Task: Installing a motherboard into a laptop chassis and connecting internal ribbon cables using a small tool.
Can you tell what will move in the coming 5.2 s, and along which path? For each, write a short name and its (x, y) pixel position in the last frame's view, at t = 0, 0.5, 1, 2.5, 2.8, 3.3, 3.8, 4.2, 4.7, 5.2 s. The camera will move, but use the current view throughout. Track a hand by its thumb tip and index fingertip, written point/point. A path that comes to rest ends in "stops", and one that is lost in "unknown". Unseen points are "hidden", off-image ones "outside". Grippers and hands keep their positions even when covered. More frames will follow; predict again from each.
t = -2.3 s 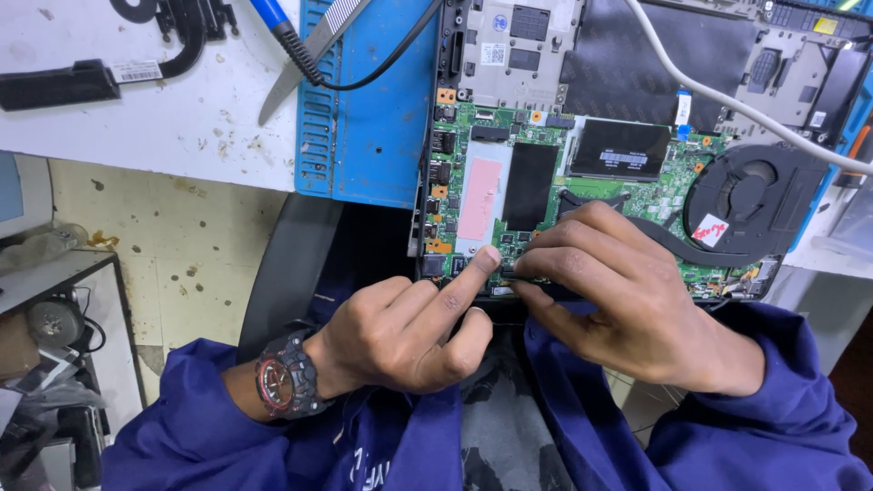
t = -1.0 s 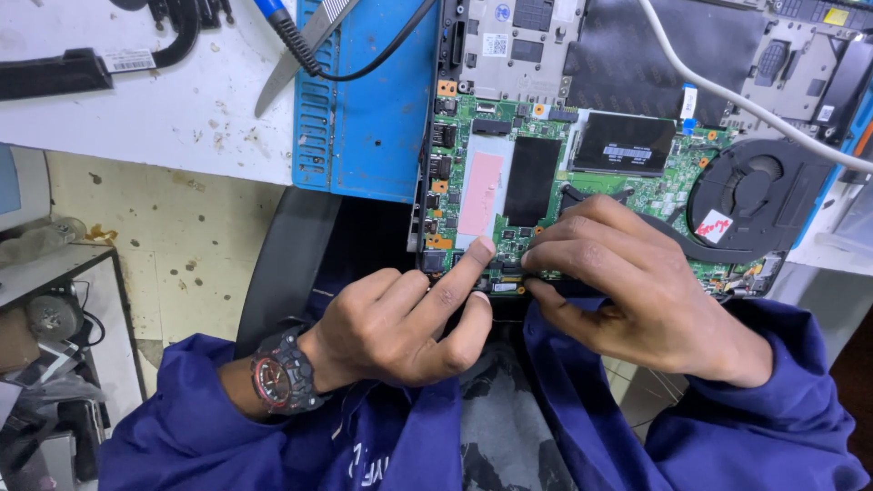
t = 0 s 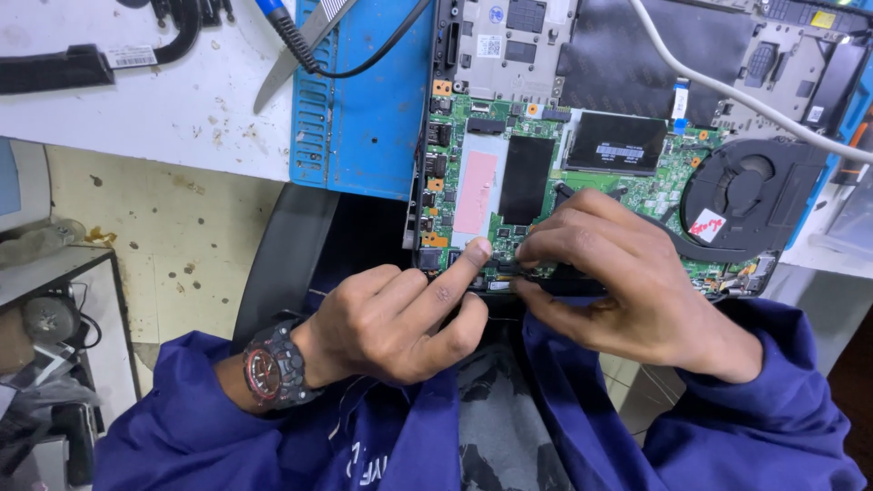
small white ribbon cable with orange end: hidden hidden hidden (737, 281) (727, 278) (719, 282) (732, 279) (747, 277) (749, 270) (742, 279)
left hand: (466, 312)/(466, 308) (466, 305)/(469, 297) (464, 321)/(462, 310) (834, 435)/(746, 434) (774, 303)/(761, 281) (774, 299)/(763, 294) (765, 313)/(750, 286) (761, 310)/(741, 287) (752, 302)/(730, 284) (763, 318)/(750, 303)
right hand: (512, 280)/(524, 257) (502, 270)/(518, 254) (502, 269)/(514, 251) (787, 297)/(797, 298) (768, 288)/(783, 288) (777, 286)/(779, 289) (795, 276)/(796, 279) (787, 271)/(802, 273) (784, 273)/(803, 265) (803, 297)/(774, 299)

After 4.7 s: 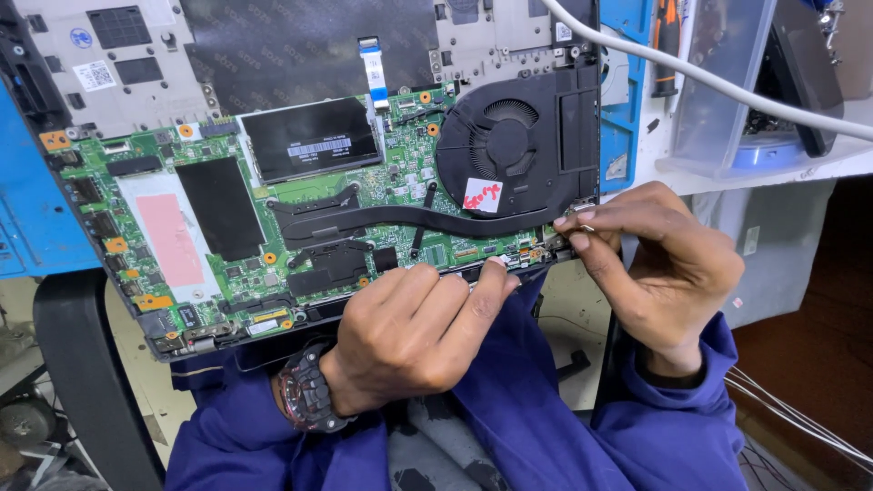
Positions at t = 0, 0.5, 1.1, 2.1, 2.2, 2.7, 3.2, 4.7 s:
small green screwdriver: hidden hidden outside outside outside (648, 305) (626, 287) (590, 293)
small white ribbon cable with orange end: (576, 226) (565, 241) stops
left hand: (517, 282)/(498, 265) (522, 300)/(510, 284) (490, 271)/(470, 228) (475, 241)/(476, 249) (477, 237)/(475, 247) (482, 230)/(483, 238) (485, 225)/(484, 234) (478, 222)/(482, 225)
right hand: (573, 230)/(587, 217) (590, 256)/(559, 266) (712, 92)/(718, 97) unknown

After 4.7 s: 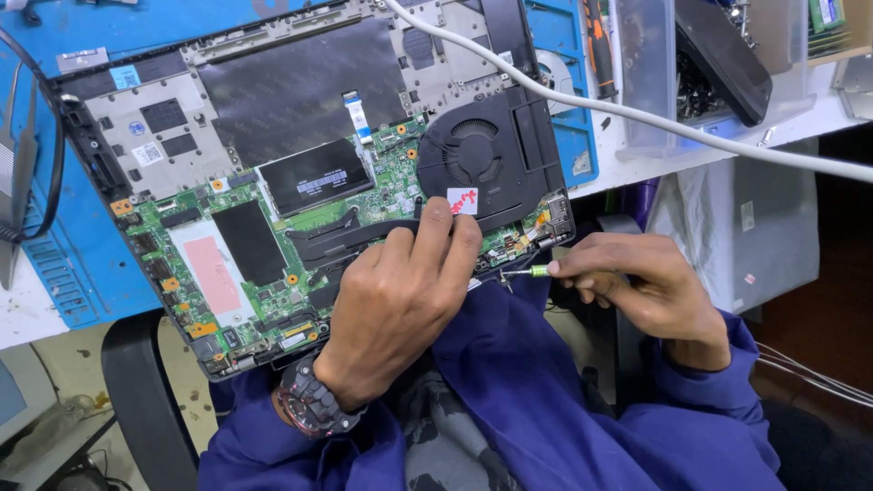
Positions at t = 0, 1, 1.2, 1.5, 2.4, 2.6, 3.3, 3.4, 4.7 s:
small green screwdriver: (559, 270) (567, 179) (555, 156) (530, 148) (522, 154) (523, 156) (609, 191) (617, 209) (545, 301)
left hand: (454, 224)/(459, 227) (481, 230)/(468, 232) (481, 239)/(469, 232) (471, 217)/(472, 190) (453, 217)/(460, 191) (453, 214)/(457, 194) (479, 235)/(449, 234) (481, 237)/(450, 231) (497, 240)/(495, 236)
right hand: (581, 278)/(555, 272) (585, 186)/(562, 188) (574, 162)/(551, 168) (561, 155)/(536, 154) (554, 151)/(527, 151) (560, 153)/(530, 154) (615, 201)/(603, 176) (614, 218)/(606, 199) (523, 262)/(522, 250)

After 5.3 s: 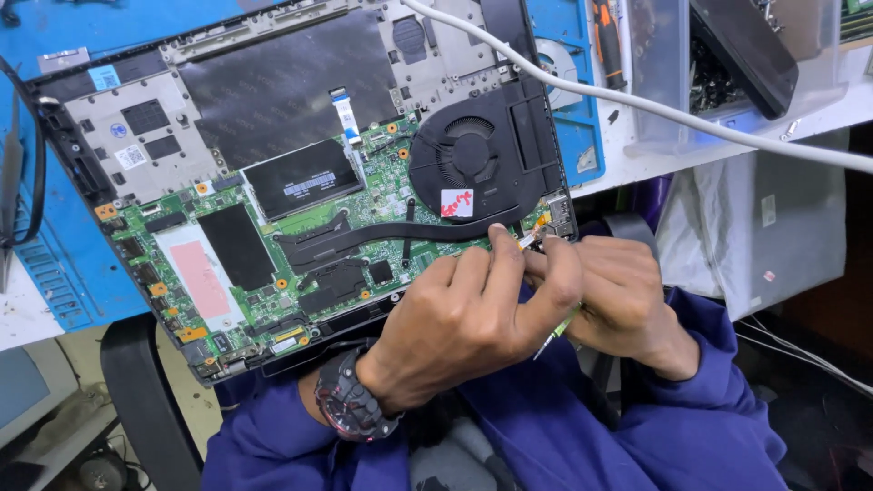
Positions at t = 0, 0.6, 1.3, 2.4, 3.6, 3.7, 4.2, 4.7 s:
small green screwdriver: (559, 329) (540, 308) (522, 306) (516, 306) (511, 304) (512, 305) (514, 302) hidden
small white ribbon cable with orange end: (529, 236) (530, 235) (527, 234) (531, 225) (536, 224) (537, 223) stops
left hand: (525, 249)/(552, 245) (451, 250)/(469, 231) (458, 245)/(463, 228) (459, 246)/(456, 232) (453, 244)/(455, 232) (456, 245)/(455, 232) (444, 240)/(451, 229) (438, 237)/(445, 230)
right hand: (539, 287)/(530, 255) (527, 251)/(514, 245) (509, 249)/(522, 251) (507, 262)/(513, 240) (516, 246)/(530, 264) (518, 245)/(535, 267) (519, 244)/(537, 269) (513, 249)/(536, 275)

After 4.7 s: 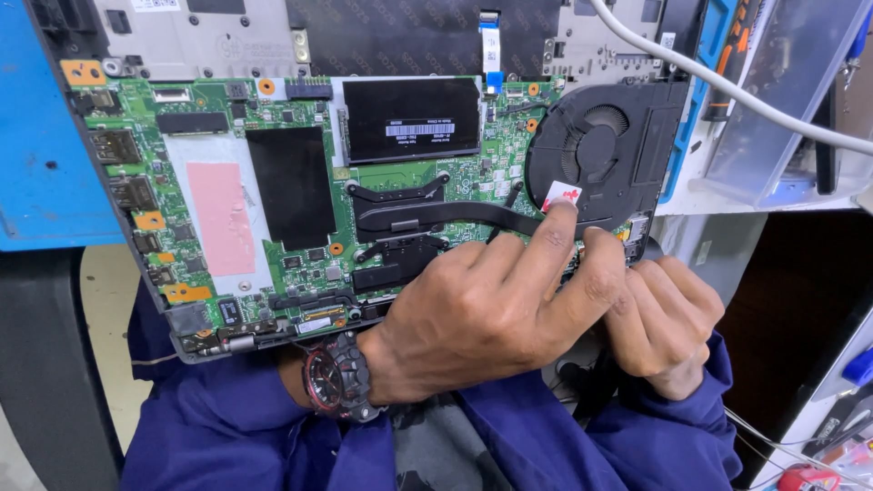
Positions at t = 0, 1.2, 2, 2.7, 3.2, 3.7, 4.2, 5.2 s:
left hand: (598, 256)/(598, 247) (596, 249)/(599, 244) (600, 244)/(600, 238) (595, 233)/(595, 240) (579, 225)/(594, 232) (579, 223)/(592, 234) (578, 219)/(590, 231) (598, 240)/(600, 236)
right hand: (613, 270)/(615, 300) (597, 267)/(605, 264) (588, 262)/(604, 264) (612, 257)/(610, 265) (609, 252)/(606, 255) (602, 254)/(604, 247) (600, 261)/(600, 250) (599, 308)/(605, 302)

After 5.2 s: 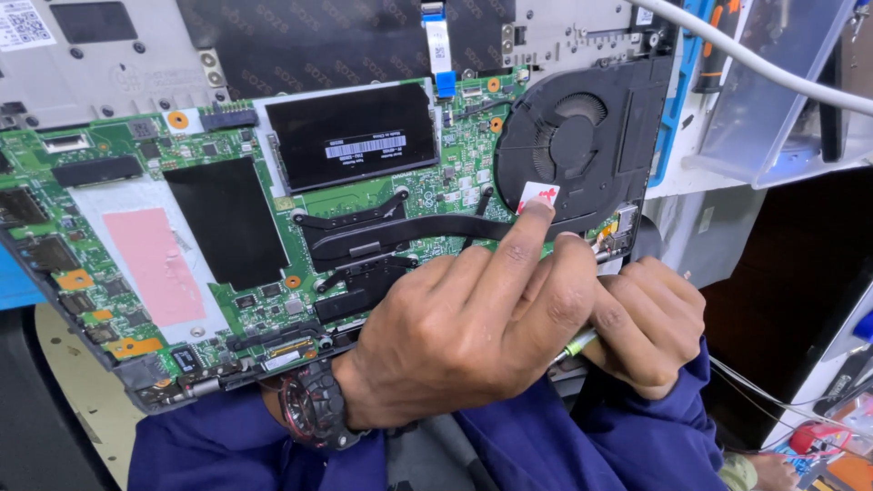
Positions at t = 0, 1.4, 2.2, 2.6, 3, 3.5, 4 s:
small green screwdriver: (580, 342) (612, 385) (573, 365) (553, 351) (554, 343) (557, 335) (559, 330)
thin black cable with white tag: hidden (557, 316) (556, 326) (550, 309) (555, 303) (556, 295) (566, 290)
left hand: (568, 261)/(572, 254) (526, 400)/(531, 347) (538, 337)/(533, 305) (530, 382)/(526, 338) (502, 377)/(493, 324) (493, 362)/(484, 320) (492, 361)/(485, 320)
right hand: (581, 321)/(591, 306) (594, 318)/(581, 303) (586, 343)/(552, 278) (557, 328)/(547, 266) (535, 323)/(548, 263) (534, 274)/(541, 262) (533, 264)/(541, 261)

